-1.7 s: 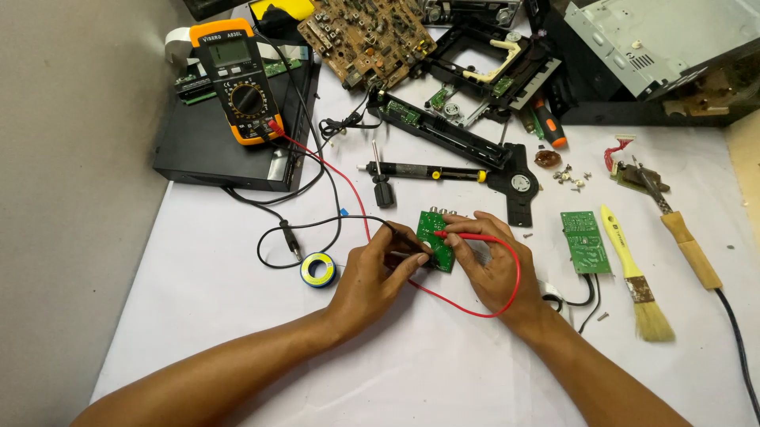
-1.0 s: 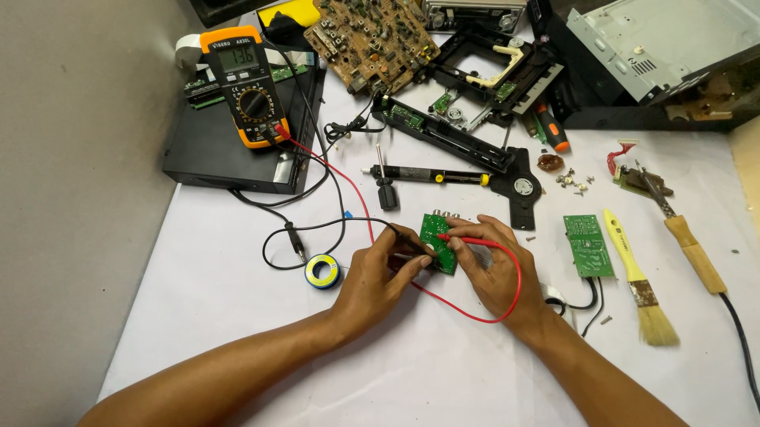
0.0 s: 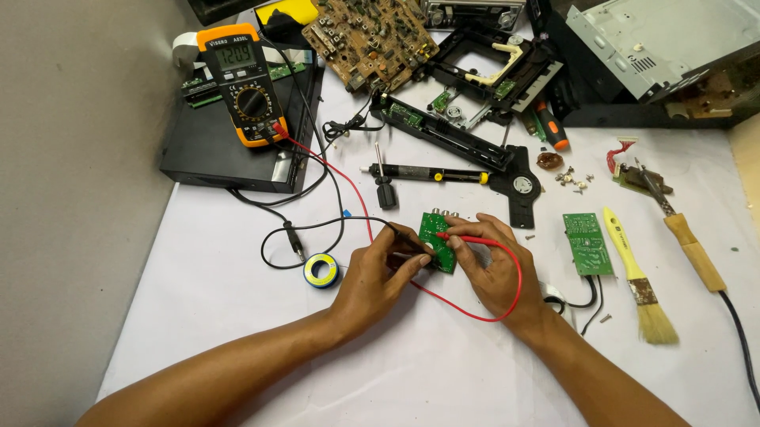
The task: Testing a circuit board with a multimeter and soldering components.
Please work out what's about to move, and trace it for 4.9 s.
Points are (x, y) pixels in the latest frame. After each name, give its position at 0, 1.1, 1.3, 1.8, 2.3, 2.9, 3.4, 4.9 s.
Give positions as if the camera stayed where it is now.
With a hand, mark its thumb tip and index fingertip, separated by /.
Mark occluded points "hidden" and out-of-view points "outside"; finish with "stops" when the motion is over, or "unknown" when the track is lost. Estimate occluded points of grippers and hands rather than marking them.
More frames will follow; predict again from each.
red multimeter probe: (468, 238) (479, 253) stops
right hand: (453, 237)/(451, 235) (465, 253)/(464, 251) stops

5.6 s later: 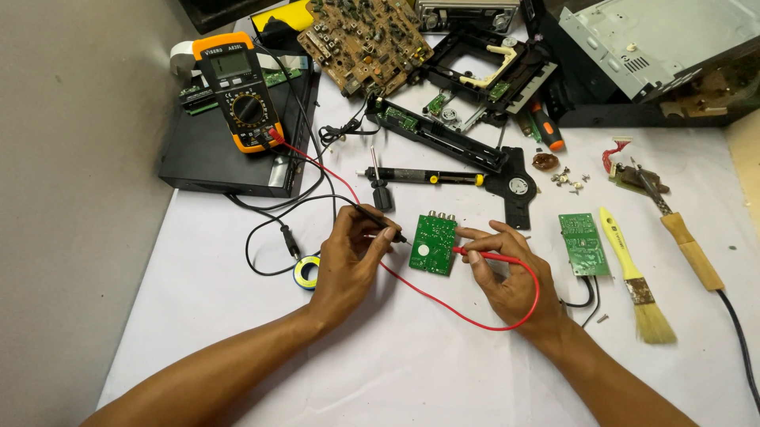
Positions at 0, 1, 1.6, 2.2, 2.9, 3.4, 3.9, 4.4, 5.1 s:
red multimeter probe: (484, 255) (473, 277) (472, 274) (471, 274) (494, 264) (485, 268) (485, 267) (487, 262) (487, 254)
black multimeter probe: (381, 224) (400, 237) (402, 240) (402, 240) (407, 241) (414, 242) stops
left hand: (390, 228)/(380, 216) (415, 251)/(406, 236) (416, 258)/(409, 242) (417, 258)/(410, 242) (424, 258)/(417, 242) (432, 260)/(424, 243) stops
right hand: (467, 252)/(467, 252) (456, 273)/(453, 275) (453, 272)/(451, 271) (454, 271)/(452, 270) (477, 261)/(474, 266) (468, 265)/(468, 271) (468, 266)/(467, 271) (474, 258)/(471, 262) (475, 250)/(471, 248)

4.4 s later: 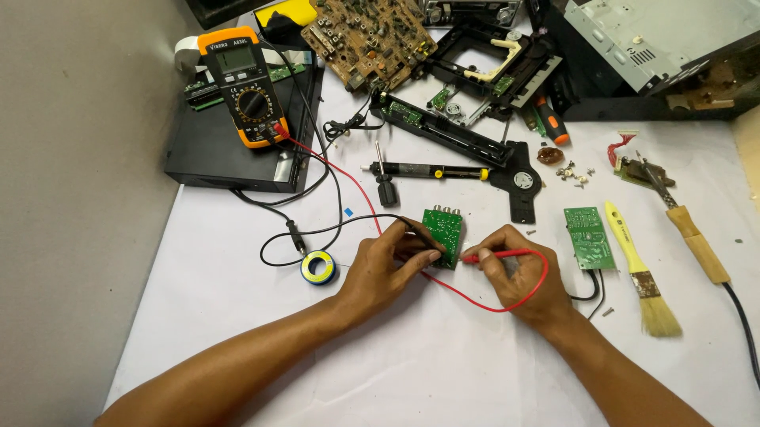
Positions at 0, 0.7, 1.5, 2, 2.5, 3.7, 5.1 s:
right hand: (479, 251)/(476, 256) (480, 244)/(476, 242) (479, 242)/(476, 242) (480, 241)/(477, 241) (479, 243)/(475, 243) (476, 241)/(472, 237) (475, 240)/(473, 237)

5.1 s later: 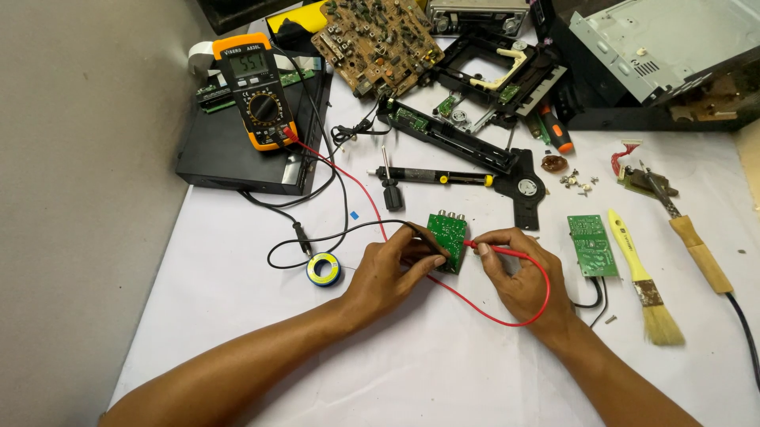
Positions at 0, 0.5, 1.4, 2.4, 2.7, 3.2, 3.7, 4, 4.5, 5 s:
left hand: (442, 261)/(436, 243) (443, 261)/(436, 245) (439, 257)/(433, 240) (441, 258)/(435, 242) (441, 258)/(435, 242) (442, 258)/(434, 241) (435, 251)/(426, 231) (438, 254)/(430, 234) stops

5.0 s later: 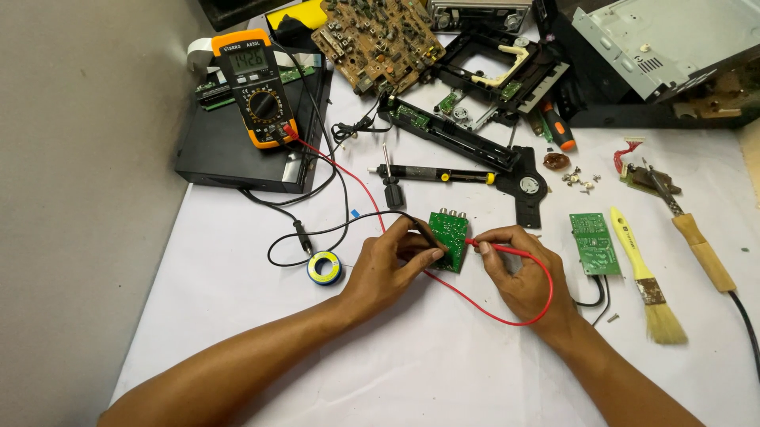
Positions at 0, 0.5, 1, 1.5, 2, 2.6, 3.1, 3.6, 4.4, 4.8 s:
black multimeter probe: (424, 234) (432, 235) (429, 234) (414, 222) (421, 229) stops

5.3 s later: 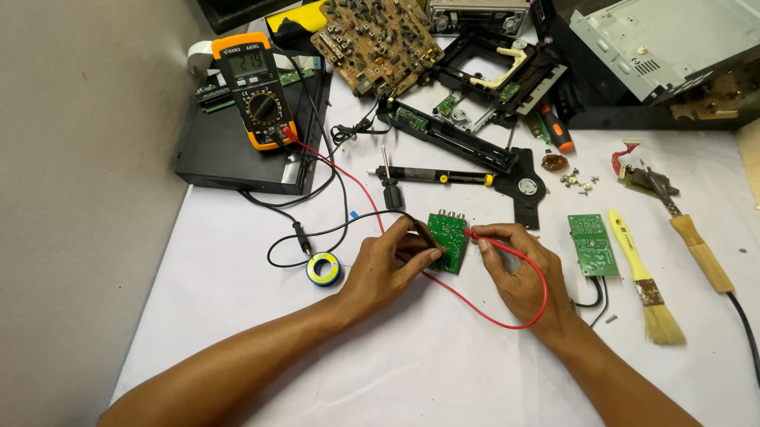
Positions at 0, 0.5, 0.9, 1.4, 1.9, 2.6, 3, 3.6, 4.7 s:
red multimeter probe: (490, 241) (492, 241) (490, 237) (486, 239) (484, 242) (484, 242) (484, 243) (484, 244) (500, 298)
black multimeter probe: (423, 234) (424, 233) (424, 234) (424, 233) (423, 233) (424, 233) (424, 233) (424, 232) (388, 216)
left hand: (440, 253)/(432, 236) (440, 253)/(431, 236) (440, 252)/(432, 236) (440, 252)/(432, 236) (440, 254)/(432, 236) (440, 253)/(432, 236) (439, 253)/(431, 237) (440, 252)/(432, 236) (397, 217)/(400, 210)
right hand: (483, 239)/(479, 234) (483, 239)/(479, 234) (484, 235)/(477, 225) (475, 237)/(471, 233) (473, 239)/(468, 235) (471, 239)/(467, 235) (470, 241)/(467, 237) (470, 240)/(467, 236) (479, 303)/(511, 313)

